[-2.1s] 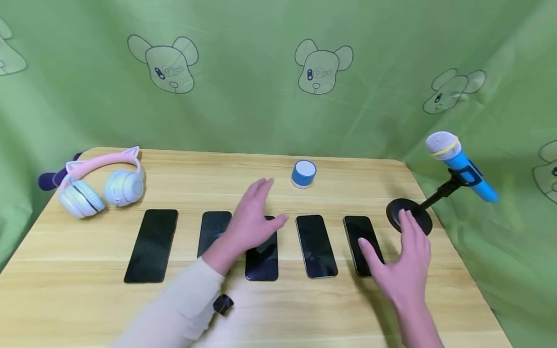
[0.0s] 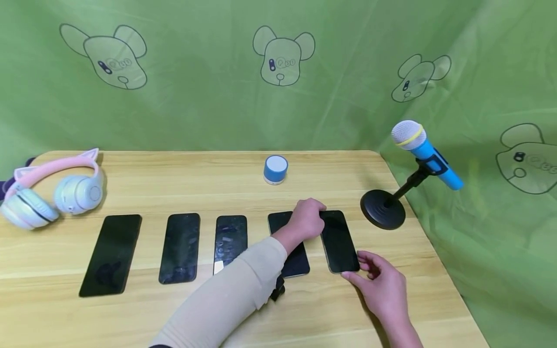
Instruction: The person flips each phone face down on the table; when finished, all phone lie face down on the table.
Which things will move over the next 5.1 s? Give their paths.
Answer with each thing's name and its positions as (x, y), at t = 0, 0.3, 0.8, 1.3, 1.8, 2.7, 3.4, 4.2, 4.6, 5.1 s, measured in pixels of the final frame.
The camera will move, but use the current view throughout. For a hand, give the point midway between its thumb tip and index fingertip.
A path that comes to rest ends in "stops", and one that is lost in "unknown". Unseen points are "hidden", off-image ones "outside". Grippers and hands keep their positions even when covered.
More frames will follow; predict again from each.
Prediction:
light blue phone with a purple sticker: (339, 242) (339, 241) (340, 241) (340, 242) (343, 243) (347, 236) (346, 230) stops
left hand: (335, 211) (337, 211) (338, 210) (338, 211) (338, 211) (340, 205) (351, 196) (343, 201) (343, 204) (344, 208)
right hand: (362, 260) (363, 260) (364, 258) (362, 258) (366, 255) (363, 253) (367, 249) (380, 242) (382, 241) (368, 252)

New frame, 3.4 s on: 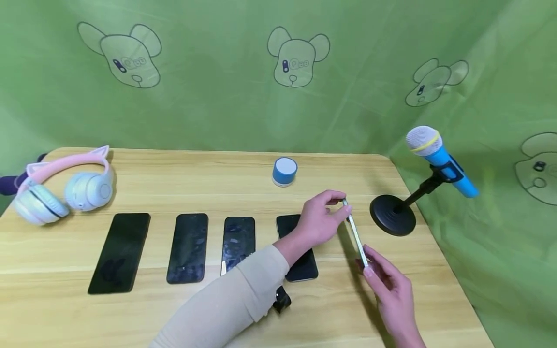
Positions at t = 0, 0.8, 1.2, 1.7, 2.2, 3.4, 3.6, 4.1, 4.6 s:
left hand: (362, 200) (353, 205) (353, 208) (354, 212) (357, 214) (349, 216) stops
right hand: (377, 256) (391, 249) (393, 248) (378, 258) (375, 260) (369, 262) stops

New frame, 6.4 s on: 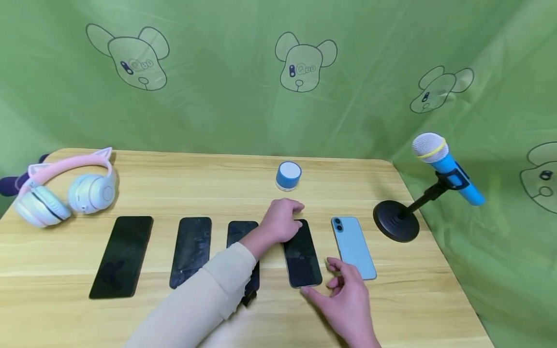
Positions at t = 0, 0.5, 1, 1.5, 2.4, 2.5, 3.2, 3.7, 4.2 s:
light blue phone: (302, 253) (302, 253) (301, 253) (300, 253) (301, 253) (301, 253) (306, 252) (312, 250) (312, 245)

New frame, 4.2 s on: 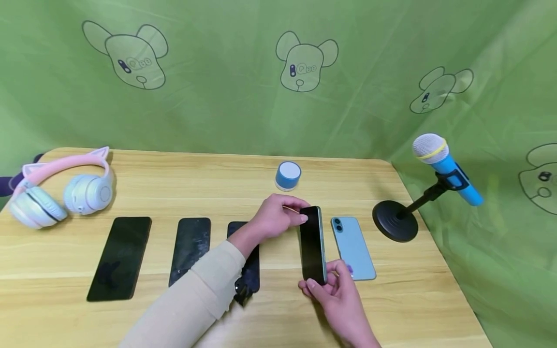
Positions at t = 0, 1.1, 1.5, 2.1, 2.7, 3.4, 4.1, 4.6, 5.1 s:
left hand: (322, 212) (325, 207) (316, 208) (309, 222) (307, 224) (307, 224) (297, 218) (282, 213) (273, 213)
right hand: (327, 275) (323, 267) (327, 268) (330, 269) (327, 268) (326, 269) (324, 269) (293, 276) (275, 282)

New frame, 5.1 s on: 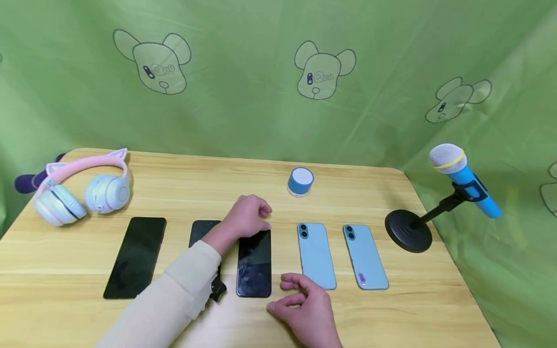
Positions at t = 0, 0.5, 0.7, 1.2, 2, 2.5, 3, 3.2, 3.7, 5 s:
black phone: (254, 263) (254, 263) (254, 263) (256, 262) (258, 259) (261, 257) (265, 254) (267, 252) (273, 246) (268, 245)
left hand: (286, 218) (277, 227) (277, 229) (278, 230) (280, 224) (284, 221) (285, 220) (283, 218) (288, 210) (286, 205)
right hand: (287, 288) (280, 285) (280, 283) (279, 281) (281, 279) (283, 278) (287, 276) (288, 272) (291, 268) (280, 268)

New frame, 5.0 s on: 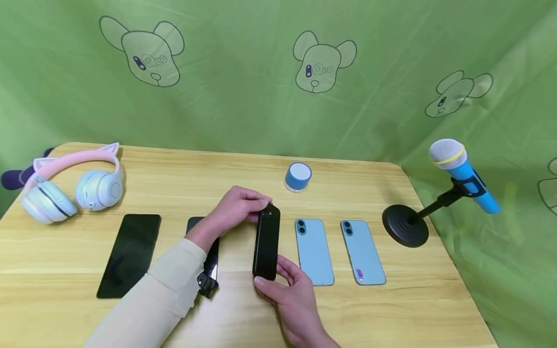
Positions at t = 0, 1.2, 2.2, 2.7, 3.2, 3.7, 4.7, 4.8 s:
left hand: (283, 201) (276, 218) (269, 224) (269, 224) (270, 224) (251, 214) (213, 219) (213, 221)
right hand: (278, 265) (286, 264) (288, 266) (283, 269) (284, 270) (267, 273) (226, 277) (226, 277)

